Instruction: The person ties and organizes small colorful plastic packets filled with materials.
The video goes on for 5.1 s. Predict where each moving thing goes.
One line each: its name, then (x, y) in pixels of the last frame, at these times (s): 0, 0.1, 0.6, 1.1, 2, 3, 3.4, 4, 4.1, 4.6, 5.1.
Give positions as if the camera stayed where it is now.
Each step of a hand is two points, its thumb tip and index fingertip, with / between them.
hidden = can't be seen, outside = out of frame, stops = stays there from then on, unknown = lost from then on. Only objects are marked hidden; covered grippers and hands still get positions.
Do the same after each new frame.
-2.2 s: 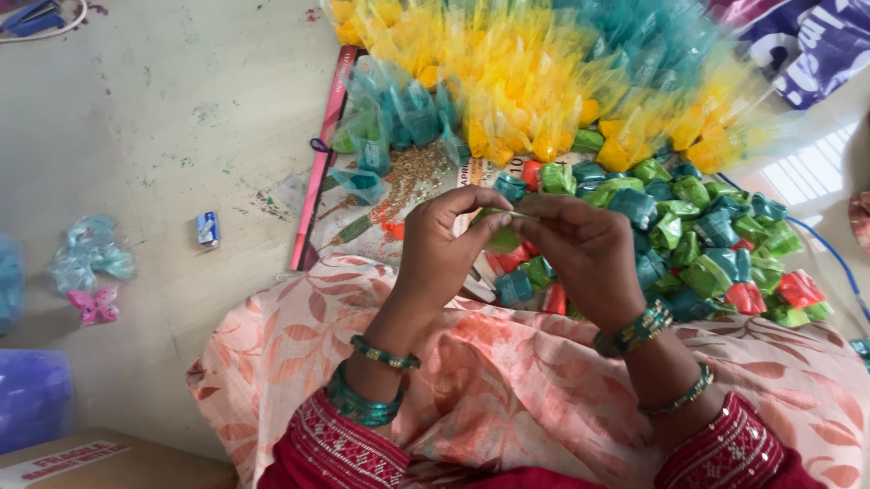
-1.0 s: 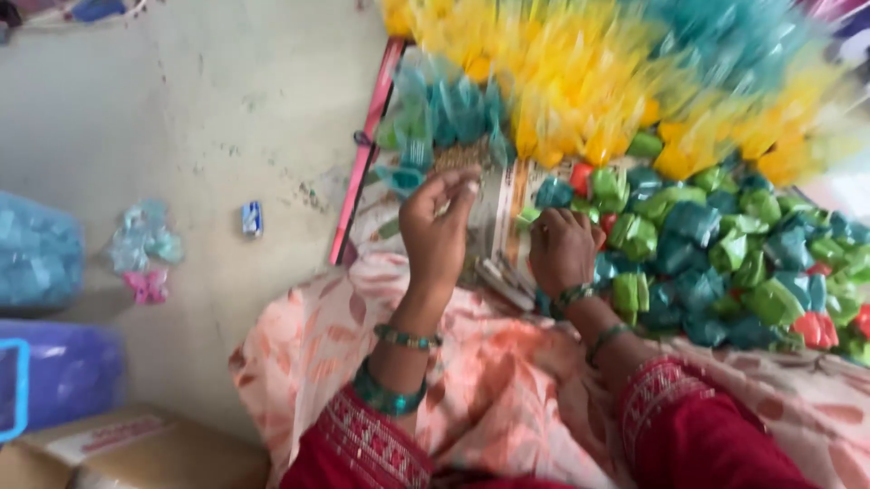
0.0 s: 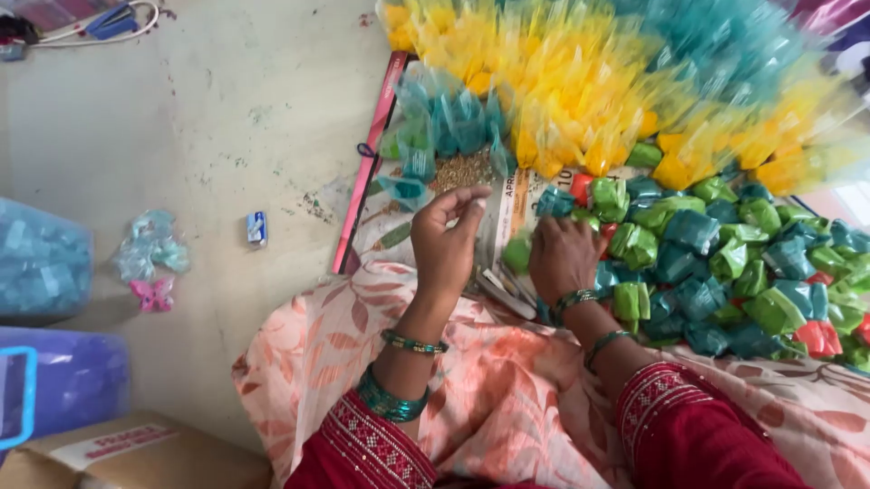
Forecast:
green powder packet: (518, 253) (515, 247) (519, 242) (556, 255) (561, 283) (562, 263) (547, 262) (511, 244) (511, 250) (507, 249) (549, 266)
left hand: (480, 208)/(485, 195) (477, 207)/(483, 194) (481, 210)/(488, 198) (532, 225)/(543, 220) (540, 242)/(549, 251) (553, 242)/(563, 235) (537, 239)/(540, 227) (469, 200)/(475, 183) (473, 199)/(480, 184) (478, 208)/(486, 197) (546, 236)/(556, 236)
right hand: (536, 233)/(540, 233) (530, 236)/(533, 235) (532, 236)/(535, 238) (577, 241)/(571, 235) (590, 281)/(571, 257) (587, 248)/(584, 234) (568, 244)/(568, 237) (524, 235)/(527, 232) (525, 240)/(526, 237) (520, 245)/(521, 245) (567, 246)/(567, 248)

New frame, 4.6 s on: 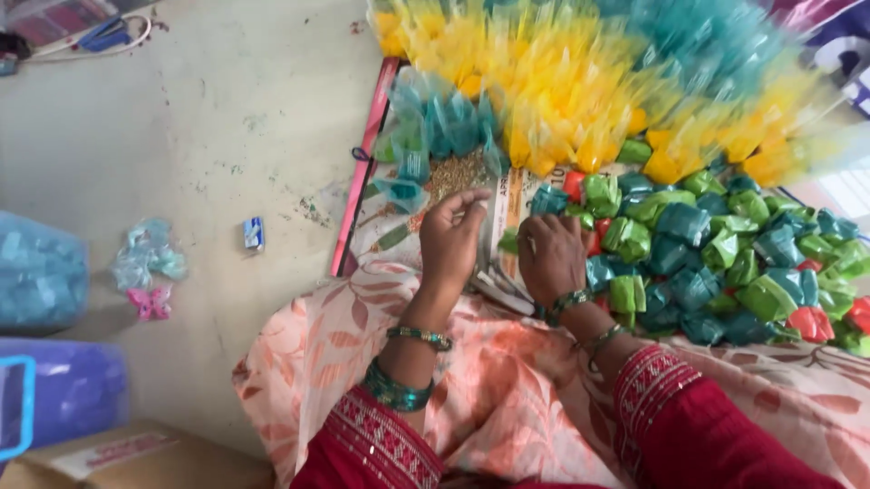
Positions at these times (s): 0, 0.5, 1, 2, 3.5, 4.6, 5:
green powder packet: (510, 242) (551, 255) (558, 264) (554, 244) (561, 245) (552, 254) (548, 252)
left hand: (481, 202)/(488, 191) (547, 226)/(556, 227) (547, 234)/(553, 241) (559, 237)/(554, 229) (559, 241)/(559, 223) (568, 264)/(566, 241) (566, 253)/(557, 239)
right hand: (522, 238)/(523, 237) (567, 234)/(567, 236) (582, 246)/(581, 235) (586, 255)/(581, 239) (585, 263)/(581, 247) (581, 261)/(592, 252) (577, 267)/(584, 245)

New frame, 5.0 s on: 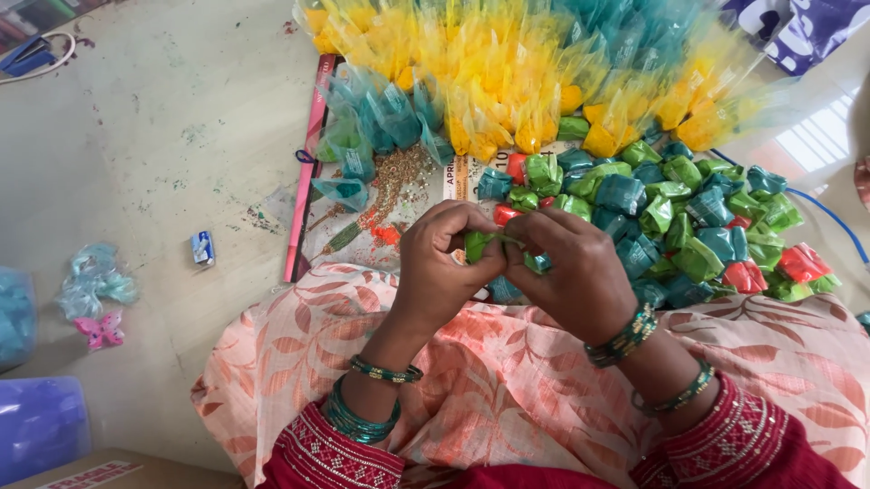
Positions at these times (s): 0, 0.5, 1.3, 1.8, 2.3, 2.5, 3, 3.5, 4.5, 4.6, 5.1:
green powder packet: (480, 244) (473, 220) (408, 203) (420, 212) (449, 227) (450, 229) (460, 234) (467, 233) (428, 223) (444, 226) hidden
small metal stapler: hidden hidden (444, 271) (478, 237) (493, 258) (496, 259) (506, 256) (511, 259) (455, 272) stops
left hand: (499, 244)/(488, 230) (493, 222)/(488, 205) (408, 184)/(412, 174) (431, 201)/(434, 191) (469, 229)/(471, 218) (472, 233)/(474, 223) (476, 262)/(479, 236) (486, 244)/(488, 229) (406, 206)/(425, 208) (422, 207)/(441, 207) (421, 204)/(427, 207)
right hand: (509, 256)/(513, 234) (500, 229)/(506, 228) (443, 286)/(460, 250) (486, 258)/(475, 223) (489, 282)/(480, 244) (490, 286)/(481, 242) (493, 272)/(494, 235) (493, 269)/(497, 238) (459, 232)/(468, 225) (455, 224)/(455, 216) (658, 201)/(676, 192)

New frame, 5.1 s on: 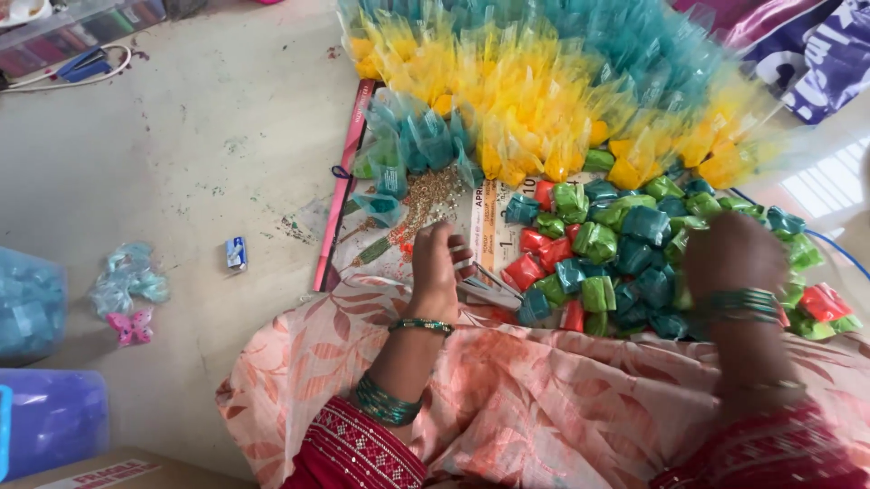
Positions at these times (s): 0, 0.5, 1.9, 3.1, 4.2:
teal powder packet: (469, 167) (459, 166) (562, 262) (542, 252) (568, 258)
left hand: (447, 221)/(452, 225) (432, 235)/(437, 234) (517, 253)/(522, 245) (518, 252)/(527, 256) (530, 260)/(542, 262)
right hand: (683, 234)/(700, 227) (469, 187)/(474, 185) (562, 245)/(562, 236) (546, 293)/(555, 273) (565, 270)/(573, 264)

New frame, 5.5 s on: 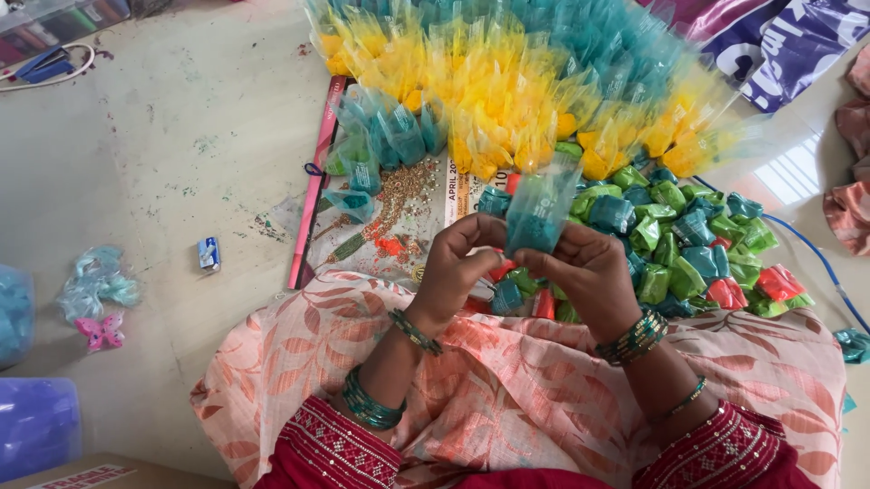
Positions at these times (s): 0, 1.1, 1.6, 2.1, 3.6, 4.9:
teal powder packet: (537, 217) (526, 229) (504, 244) (514, 251) (516, 257) (509, 266)
left hand: (497, 250)/(500, 235) (516, 241)/(511, 231) (494, 232)/(493, 225) (502, 239)/(500, 229) (505, 242)/(511, 236) (507, 236)/(514, 219)
right hand: (528, 256)/(524, 236) (518, 269)/(515, 246) (510, 264)/(519, 241) (540, 243)/(546, 238) (526, 248)/(524, 223) (528, 238)/(528, 220)

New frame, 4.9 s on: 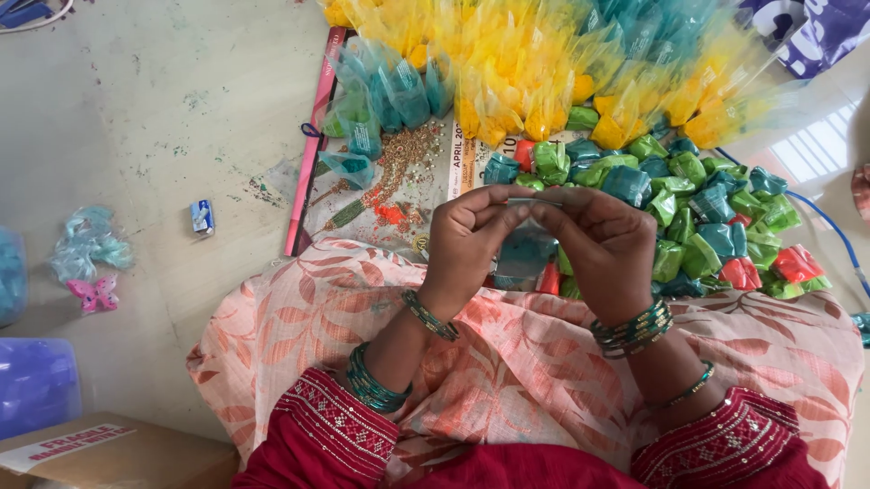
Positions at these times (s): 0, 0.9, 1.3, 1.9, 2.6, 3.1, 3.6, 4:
teal powder packet: (525, 243) (532, 242) (529, 259) (522, 257) (497, 199) (482, 216) (487, 202) (487, 209)
left hand: (524, 212)/(531, 195) (526, 220)/(527, 201) (527, 222)/(534, 200) (512, 222)/(521, 207) (456, 184)/(452, 153) (434, 183)/(432, 165) (430, 185)/(432, 174) (429, 191)/(433, 180)
right hand: (546, 214)/(547, 196) (561, 228)/(549, 207) (551, 222)/(546, 208) (552, 239)/(538, 221) (518, 194)/(519, 185) (493, 211)/(498, 206) stops

